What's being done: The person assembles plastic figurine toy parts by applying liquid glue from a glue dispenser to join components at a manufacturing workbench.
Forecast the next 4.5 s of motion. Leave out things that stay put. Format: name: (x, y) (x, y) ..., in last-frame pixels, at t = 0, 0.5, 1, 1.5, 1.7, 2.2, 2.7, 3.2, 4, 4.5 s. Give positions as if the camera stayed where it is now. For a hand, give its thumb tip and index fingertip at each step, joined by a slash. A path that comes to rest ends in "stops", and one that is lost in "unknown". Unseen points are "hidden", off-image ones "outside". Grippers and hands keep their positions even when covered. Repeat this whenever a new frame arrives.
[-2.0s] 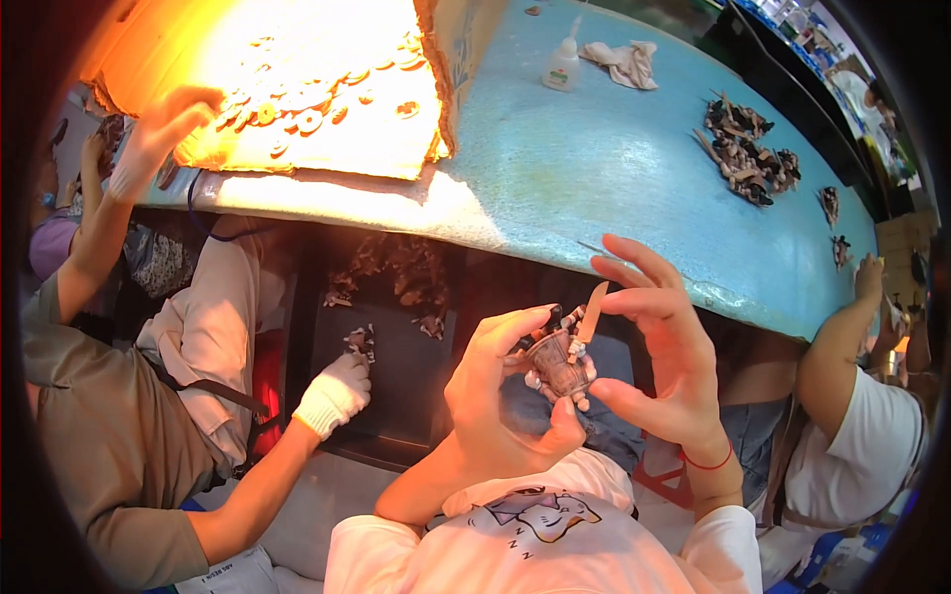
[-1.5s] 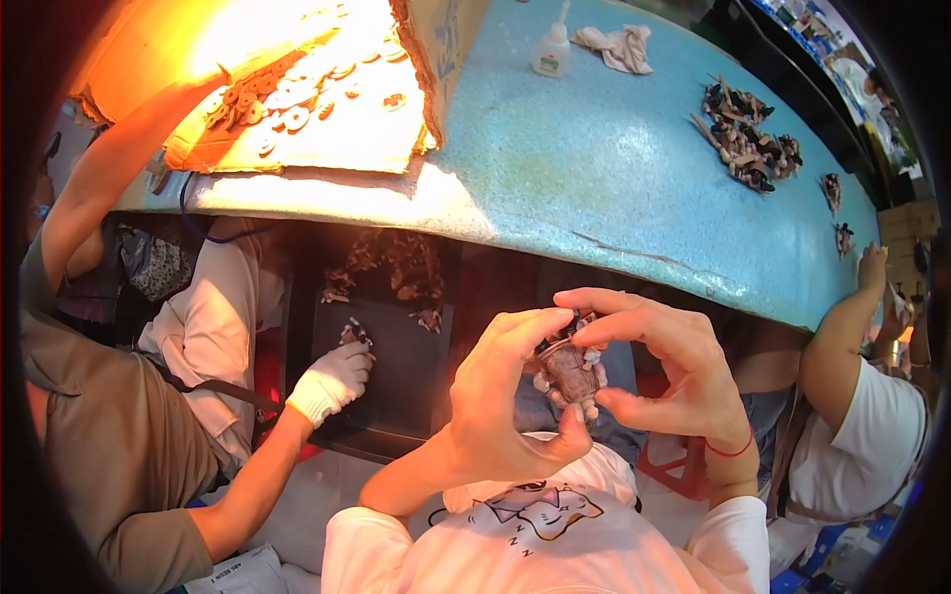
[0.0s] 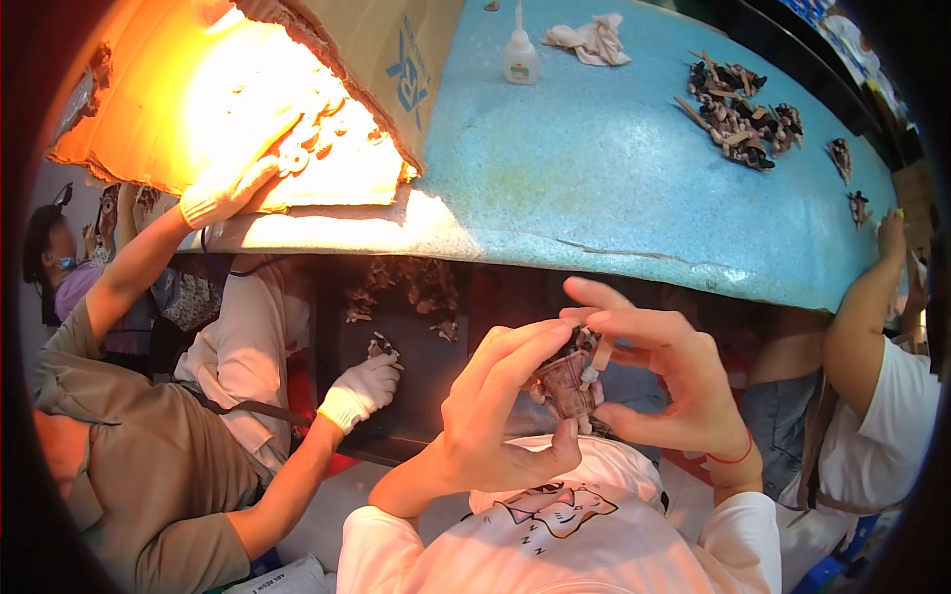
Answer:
brown figurine with sword: (569, 380) (575, 383) (579, 383) (582, 359) (586, 364) (588, 361) (584, 389) (579, 384) (597, 406) (598, 411)
left hand: (560, 410)/(563, 328) (561, 425)/(558, 328) (571, 416)/(569, 329) (562, 398)/(564, 312) (564, 405)/(546, 310) (585, 422)/(573, 320) (593, 421)/(579, 347) (592, 421)/(576, 335) (528, 369)/(612, 389) (526, 381)/(609, 394)
right hand: (609, 416)/(589, 310) (607, 419)/(623, 305) (605, 416)/(631, 296) (638, 404)/(663, 254) (608, 417)/(627, 263) (600, 387)/(597, 286) (619, 429)/(614, 307) (615, 430)/(603, 316) (601, 424)/(618, 366) (601, 436)/(611, 379)

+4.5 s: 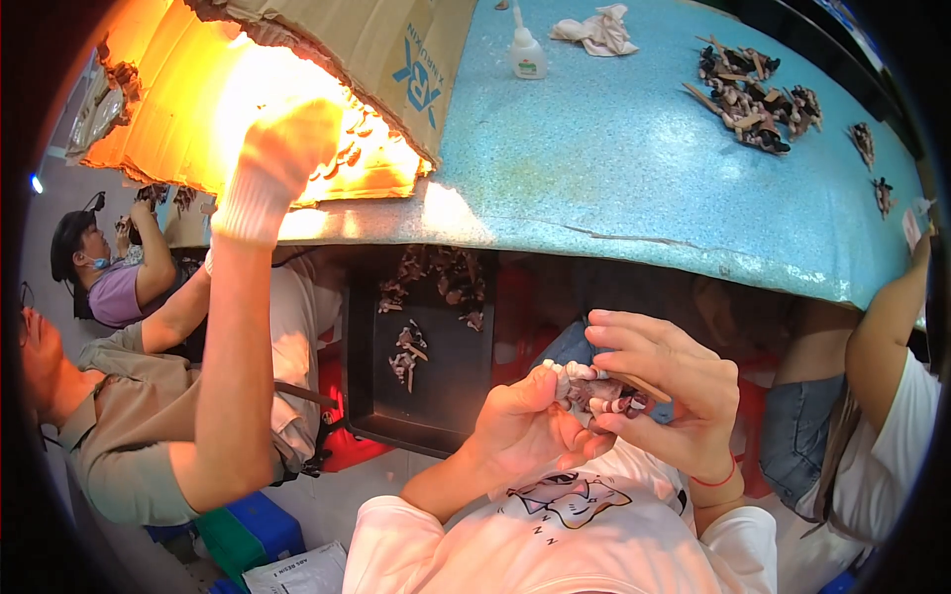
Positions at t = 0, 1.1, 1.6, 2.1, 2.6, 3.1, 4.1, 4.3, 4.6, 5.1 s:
brown figurine with sword: (597, 394) (599, 396) (578, 390) (579, 400) (588, 398) (595, 397) (617, 376) (619, 380) (619, 380) (642, 362)
left hand: (528, 361)/(612, 378) (522, 379)/(601, 397) (594, 421)/(582, 350) (585, 421)/(579, 359) (594, 423)/(584, 357) (598, 418)/(591, 354) (608, 401)/(605, 338) (618, 407)/(614, 342) (597, 407)/(616, 340) (622, 394)/(641, 319)
right hand: (599, 419)/(607, 360) (611, 419)/(615, 353) (603, 429)/(633, 289) (595, 426)/(602, 313) (602, 419)/(619, 312) (611, 415)/(637, 299) (641, 388)/(648, 269) (636, 396)/(661, 273) (635, 405)/(681, 279) (660, 381)/(704, 262)

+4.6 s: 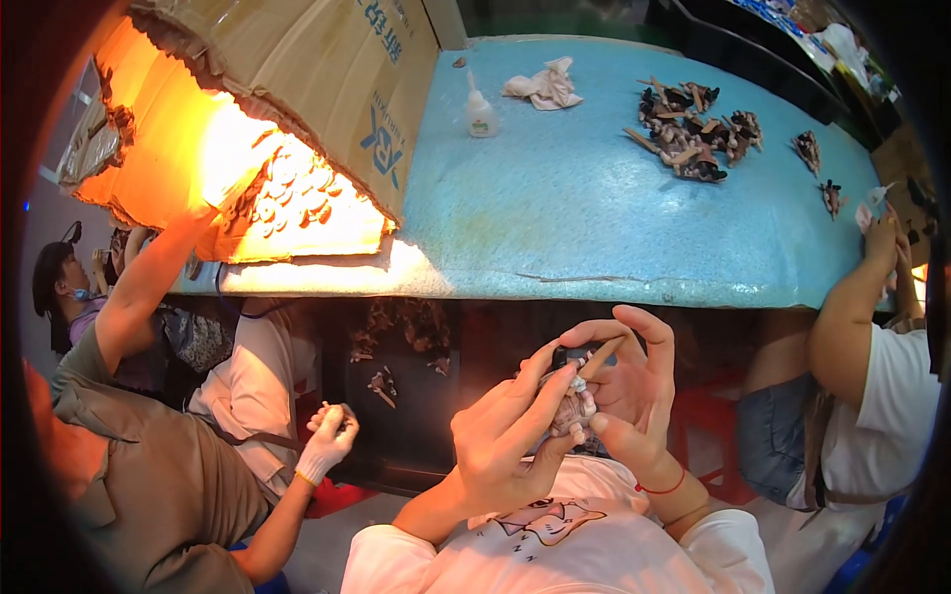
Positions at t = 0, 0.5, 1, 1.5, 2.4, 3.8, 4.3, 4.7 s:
brown figurine with sword: (572, 402) (592, 385) (599, 369) (597, 382) (589, 397) (586, 400) (585, 392) (575, 390)
left hand: (557, 430)/(565, 368) (579, 415)/(587, 348) (583, 391)/(590, 330) (593, 404)/(598, 336) (528, 400)/(596, 360) (546, 407)/(603, 371) (535, 391)/(592, 364) (520, 374)/(589, 357)
right hand: (589, 422)/(618, 309) (610, 400)/(640, 291) (626, 373)/(619, 278) (615, 394)/(655, 284) (586, 429)/(605, 358) (580, 428)/(586, 371) (578, 417)/(580, 354) (575, 423)/(575, 340)

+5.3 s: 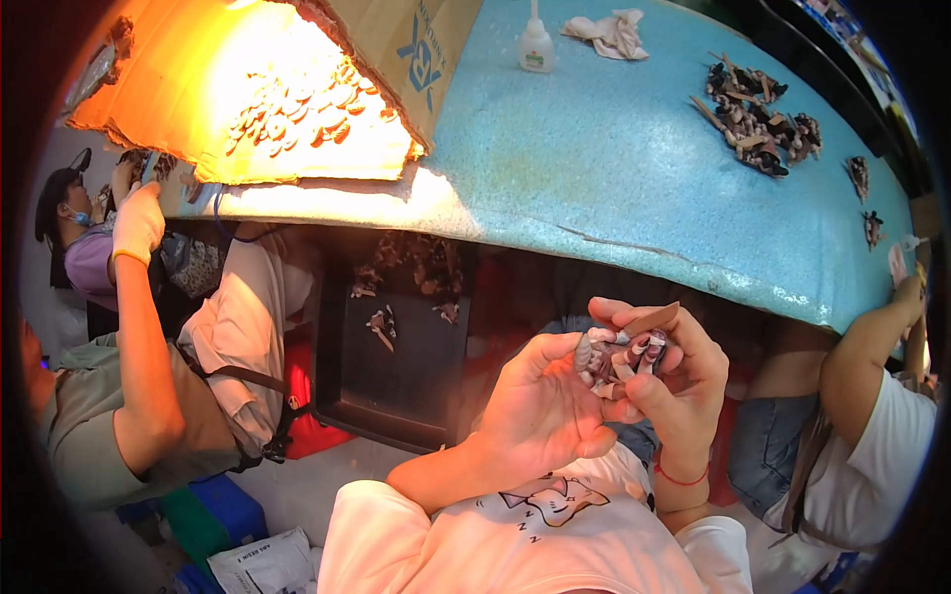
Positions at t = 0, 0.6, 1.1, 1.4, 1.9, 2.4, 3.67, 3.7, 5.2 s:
brown figurine with sword: (615, 361) (629, 373) (597, 386) (593, 391) (596, 398) (602, 405) (616, 394) (616, 394) (621, 370)
left hand: (565, 326)/(628, 345) (566, 348)/(642, 350) (611, 412)/(613, 339) (595, 404)/(597, 339) (579, 413)/(596, 349) (585, 422)/(604, 358) (597, 417)/(619, 351) (597, 417)/(620, 351) (603, 402)/(620, 332)
right hand: (607, 386)/(626, 327) (628, 397)/(636, 334) (629, 419)/(672, 288) (605, 429)/(635, 296) (611, 423)/(624, 325) (615, 428)/(646, 321) (639, 411)/(688, 268) (639, 410)/(688, 268) (646, 391)/(688, 262)

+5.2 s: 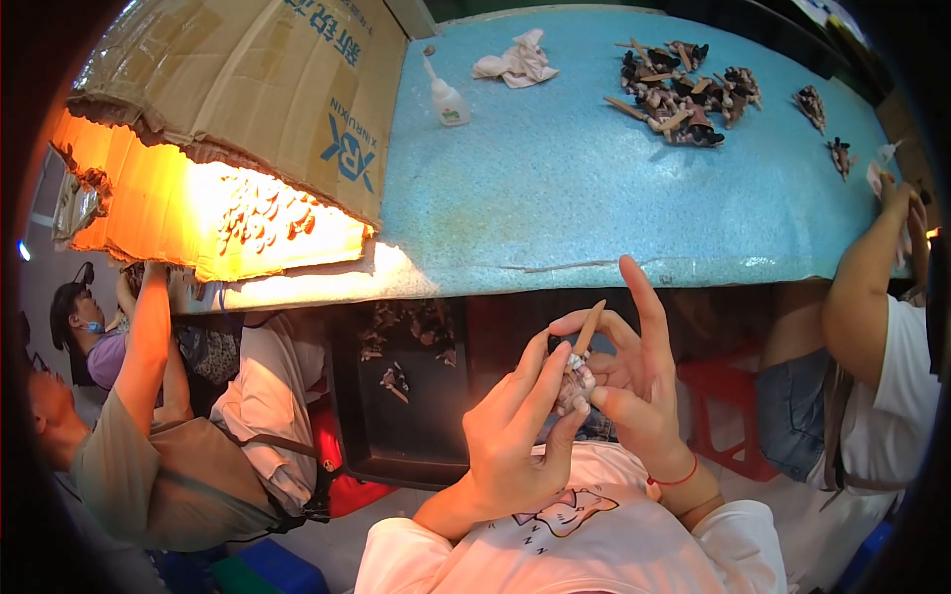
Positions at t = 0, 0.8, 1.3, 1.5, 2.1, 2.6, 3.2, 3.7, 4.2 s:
brown figurine with sword: (574, 385) (591, 390) (583, 401) (579, 404) (572, 387) (578, 407) (534, 396) (481, 378) (429, 391)
left hand: (570, 415)/(563, 351) (589, 409)/(577, 348) (569, 432)/(584, 367) (570, 435)/(582, 368) (567, 427)/(559, 349) (497, 408)/(582, 382) (467, 416)/(516, 366) (410, 375)/(452, 372) (408, 392)/(420, 385)
right hand: (599, 399)/(621, 267) (608, 397)/(633, 264) (600, 426)/(682, 293) (596, 429)/(678, 302) (586, 426)/(654, 284) (605, 441)/(691, 297) (579, 401)/(610, 301) (561, 384)/(562, 315) (559, 368)/(546, 318)

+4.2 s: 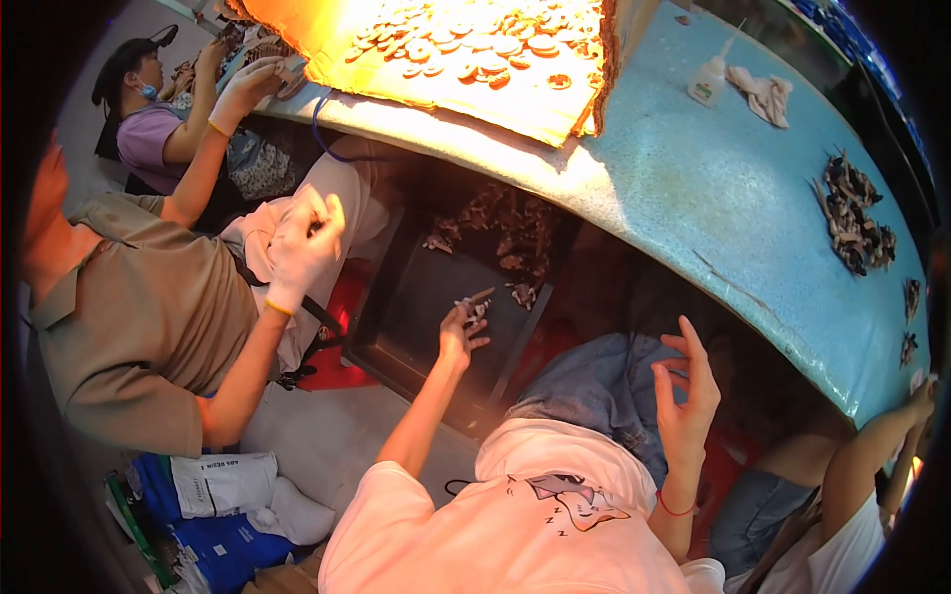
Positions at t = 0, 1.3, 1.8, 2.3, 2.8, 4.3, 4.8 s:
brown figurine with sword: (473, 312) (521, 313) stops
brown figurine with sword: (850, 255) (847, 257) (815, 357) (685, 322) (628, 318) (612, 321) (612, 325)
glue bottle with long nozzle: (707, 80) (707, 80) (707, 80) (707, 80) (707, 91) (734, 464) (728, 463)
left hand: (457, 303)/(470, 303) (611, 363)/(630, 348) (764, 378)/(773, 326) (682, 335)/(690, 300) (618, 341)/(634, 305) (620, 333)/(608, 323) (615, 336)/(607, 327)
right hand: (661, 370)/(684, 320) (837, 260)/(861, 241) (847, 411)/(821, 317) (790, 333)/(802, 261) (699, 109)/(715, 84) (687, 482)/(744, 441) (685, 460)/(737, 449)

